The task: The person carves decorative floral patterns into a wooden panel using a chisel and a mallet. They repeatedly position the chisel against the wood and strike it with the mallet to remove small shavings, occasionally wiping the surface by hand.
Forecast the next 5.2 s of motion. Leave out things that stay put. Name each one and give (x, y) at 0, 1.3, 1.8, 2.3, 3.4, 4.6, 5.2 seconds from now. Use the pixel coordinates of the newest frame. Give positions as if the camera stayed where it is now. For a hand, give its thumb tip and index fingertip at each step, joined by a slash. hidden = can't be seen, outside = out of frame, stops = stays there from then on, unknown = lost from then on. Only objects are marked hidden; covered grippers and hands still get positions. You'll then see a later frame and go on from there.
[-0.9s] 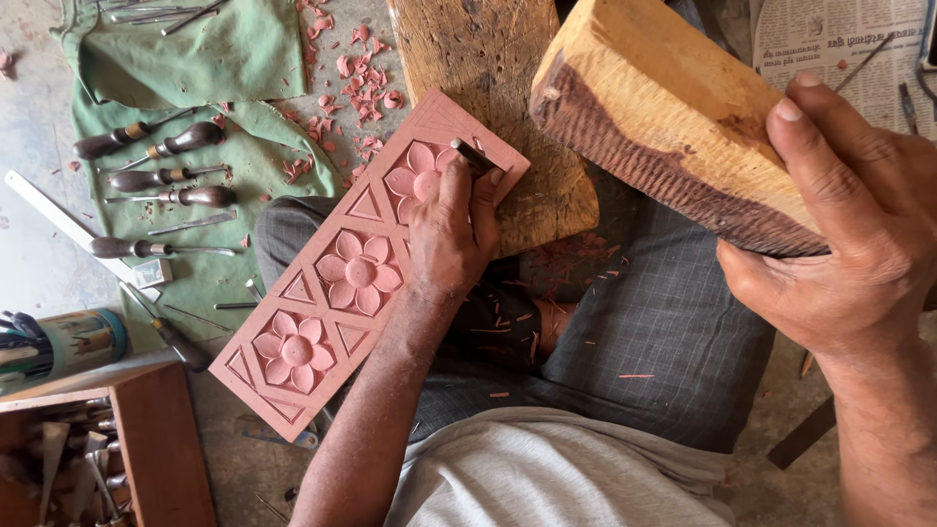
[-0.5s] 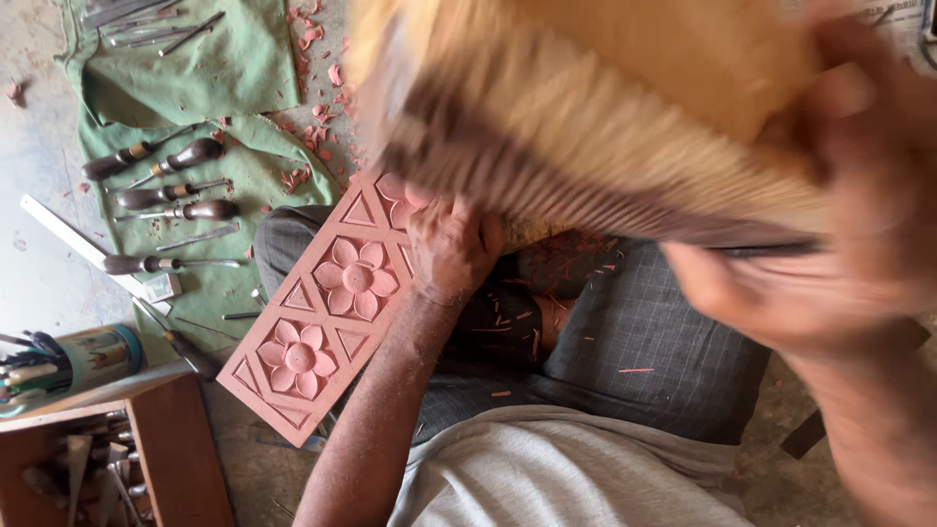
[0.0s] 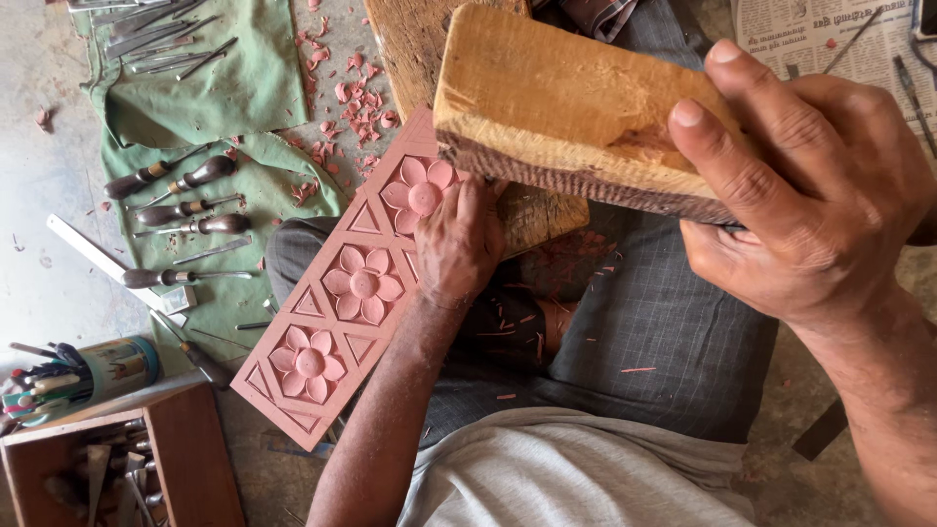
wooden mallet: (615, 124) (624, 122) (604, 100) (661, 125) (612, 105) (534, 36) (522, 73)
steel carving chisel: hidden hidden hidden (414, 161) (443, 135) (463, 134) (465, 144)
left hand: (487, 197)/(482, 174) (486, 187)/(486, 179) (486, 191)/(484, 183) (450, 171)/(438, 159) (469, 158)/(456, 137) (487, 165)/(468, 143) (486, 164)/(470, 153)
right hand: (690, 164)/(681, 115) (693, 174)/(693, 118) (679, 160)/(694, 114) (706, 189)/(746, 125) (656, 170)/(677, 76) (557, 100)/(499, 9) (619, 118)/(538, 6)

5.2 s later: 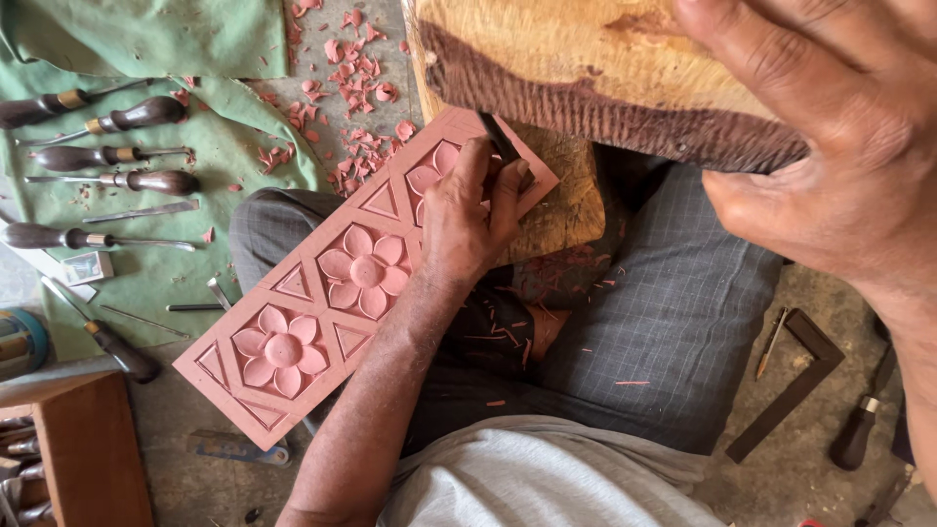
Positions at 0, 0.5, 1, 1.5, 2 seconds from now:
wooden mallet: (622, 76) (619, 76) (639, 88) (871, 124) (839, 203)
steel carving chisel: (498, 138) (504, 134) (527, 148) (540, 166) (623, 297)
left hand: (518, 162)/(502, 149) (521, 165)/(506, 144) (527, 181)/(525, 156) (541, 215)/(538, 191) (601, 338)/(598, 311)
right hand: (700, 138)/(690, 9) (698, 142)/(672, 25) (708, 152)/(759, 27) (802, 220)/(848, 162) (768, 287)/(834, 218)

